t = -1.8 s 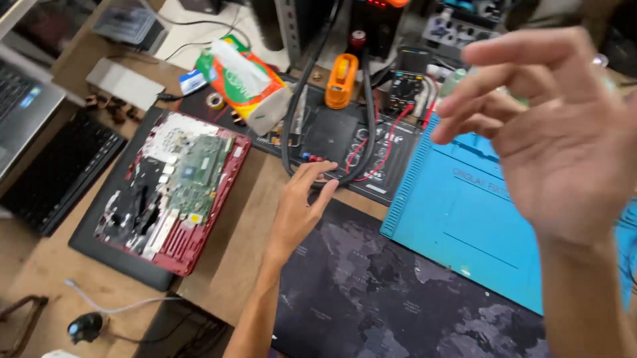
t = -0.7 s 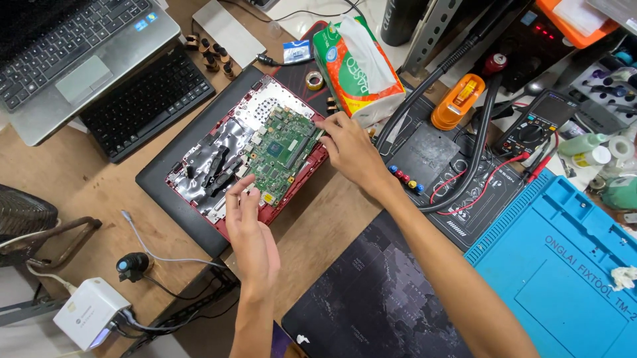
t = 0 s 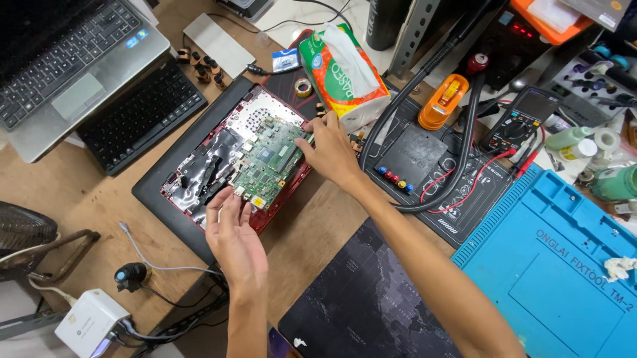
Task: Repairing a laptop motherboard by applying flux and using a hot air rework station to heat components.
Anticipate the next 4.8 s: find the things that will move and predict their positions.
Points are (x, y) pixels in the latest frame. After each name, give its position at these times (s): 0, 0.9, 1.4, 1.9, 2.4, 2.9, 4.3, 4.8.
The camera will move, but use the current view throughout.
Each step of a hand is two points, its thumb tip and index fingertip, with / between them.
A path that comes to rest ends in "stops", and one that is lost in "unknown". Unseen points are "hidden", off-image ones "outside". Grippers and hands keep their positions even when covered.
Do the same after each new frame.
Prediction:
green laptop motherboard: (272, 162) (314, 168) (490, 235) (575, 273) (577, 274) (580, 275) (583, 281) (567, 274)
left hand: (236, 203)/(227, 192) (277, 205)/(242, 185) (445, 227)/(439, 201) (534, 242)/(556, 234) (532, 242)/(553, 236) (534, 243)/(561, 241) (553, 252)/(567, 245) (577, 260)/(582, 257)
right hand: (299, 142)/(306, 131) (365, 158)/(365, 135) (531, 263)/(528, 251) (618, 313)/(602, 305) (620, 313)/(604, 305) (621, 314)/(607, 306) (620, 315)/(603, 312) outside

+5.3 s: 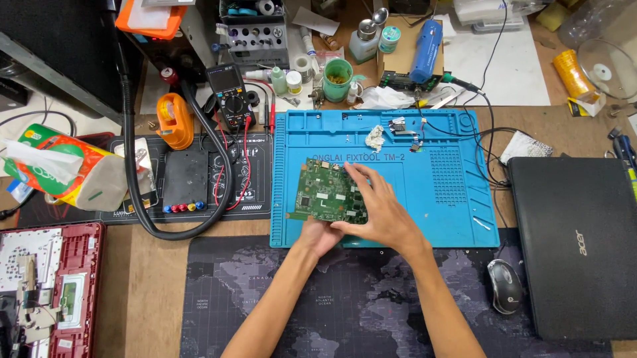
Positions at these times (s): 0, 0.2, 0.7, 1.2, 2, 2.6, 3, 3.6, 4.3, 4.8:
green laptop motherboard: (331, 194) (341, 189) (339, 197) (346, 196) stops
crumpled stained tissue wad: (375, 138) (375, 138) (375, 138) (371, 141) (397, 118) stops
small flux bottle with white nozzle: (353, 92) (353, 92) (353, 92) (353, 92) (353, 92) (363, 100) (370, 134) (379, 146) (383, 140) (373, 142)
left hand: (323, 199)/(334, 187) (305, 184)/(315, 173) (299, 168)/(309, 160) (311, 175)/(315, 168) stops
right hand: (334, 225)/(344, 163) (346, 223)/(358, 158) (346, 223)/(351, 166) (371, 145)/(371, 138) (383, 130)/(380, 118) (356, 91)/(356, 92) (381, 116)/(376, 119) (383, 128)/(379, 131) (373, 142)/(378, 131) (369, 142)/(389, 113)

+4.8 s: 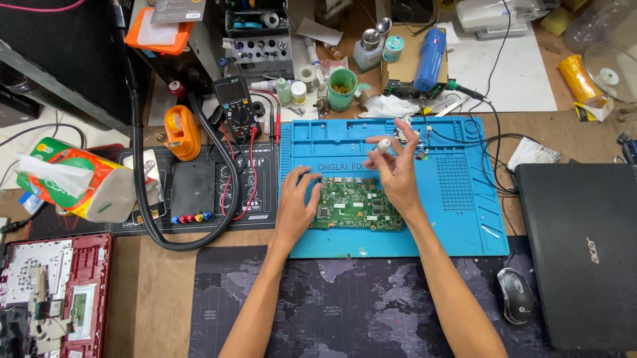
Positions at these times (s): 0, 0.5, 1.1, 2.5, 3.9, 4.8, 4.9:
small flux bottle with white nozzle: (381, 149) (351, 172) (349, 180) stops
left hand: (318, 185)/(321, 179) (333, 198)/(322, 179) stops
right hand: (377, 149)/(397, 121) (345, 181)/(345, 166) (345, 185)/(345, 180) stops

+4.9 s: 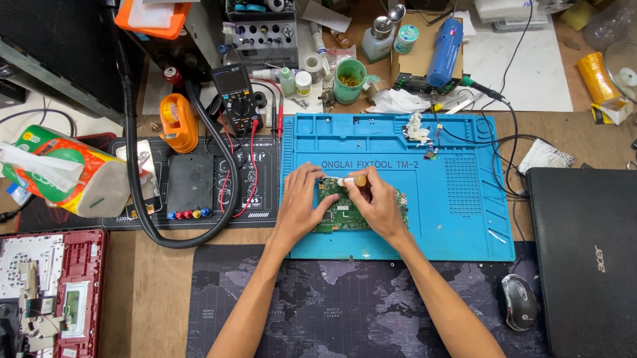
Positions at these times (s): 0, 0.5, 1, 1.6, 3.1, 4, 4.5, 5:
small flux bottle with white nozzle: (353, 181) (352, 182) (351, 183) (364, 174) (387, 120) stops
black hot air gun with hose: (118, 38) (118, 38) (118, 38) (118, 38) (118, 38) (118, 38) (118, 38) (94, 42)
left hand: (338, 196)/(326, 180) (338, 196)/(326, 180) (338, 195)/(326, 179) (338, 196)/(327, 178) (328, 190)/(326, 175) (282, 166)/(288, 168) (133, 83)/(106, 79) (113, 54)/(103, 66)
right hand: (348, 184)/(350, 182) (346, 185)/(348, 183) (346, 187)/(349, 184) (358, 179)/(365, 170) (358, 152)/(390, 118) (328, 178)/(330, 167) (232, 219)/(223, 182) (237, 221)/(234, 181)

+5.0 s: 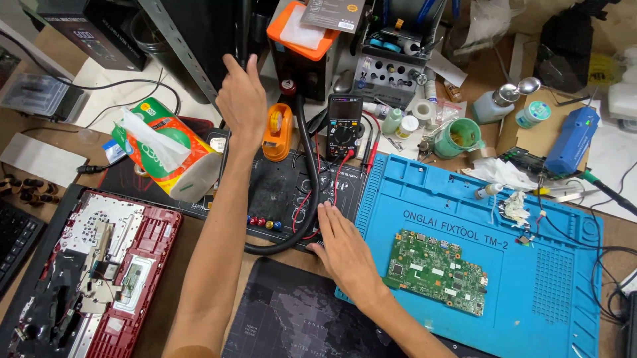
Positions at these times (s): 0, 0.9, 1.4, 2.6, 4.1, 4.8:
black hot air gun with hose: (242, 45) (432, 203) (571, 285) (421, 288) (387, 211) (455, 234)
thin metal tweezers: hidden hidden hidden hidden (472, 163) (497, 255)
left hand: (255, 61)/(239, 67) (363, 195)/(362, 191) (438, 286)/(433, 274) (438, 299)/(437, 267) (410, 218)/(400, 207) (479, 244)/(475, 236)
right hand: (309, 247)/(319, 208) (393, 262)/(411, 236) (512, 274)/(525, 256) (478, 320)/(464, 275) (469, 155)/(477, 154) (498, 258)/(497, 246)

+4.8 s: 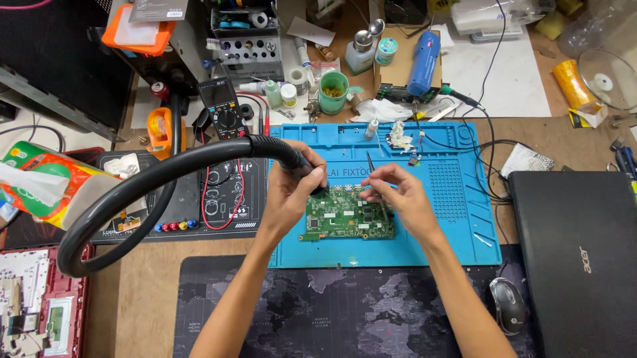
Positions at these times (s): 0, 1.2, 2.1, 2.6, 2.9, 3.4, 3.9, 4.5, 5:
black hot air gun with hose: (297, 164) (315, 165) (316, 164) (312, 161) (316, 166) (316, 165) (318, 167) stops
thin metal tweezers: (374, 177) (394, 181) (387, 180) (388, 181) (374, 189) stops
left hand: (318, 165)/(310, 159) (346, 158)/(335, 180) (344, 159)/(335, 177) (341, 156)/(332, 175) (346, 159)/(336, 178) stops
right hand: (375, 179)/(373, 169) (385, 174)/(379, 170) (374, 181)/(372, 173) (371, 186)/(371, 179) (361, 195)/(361, 186) stops

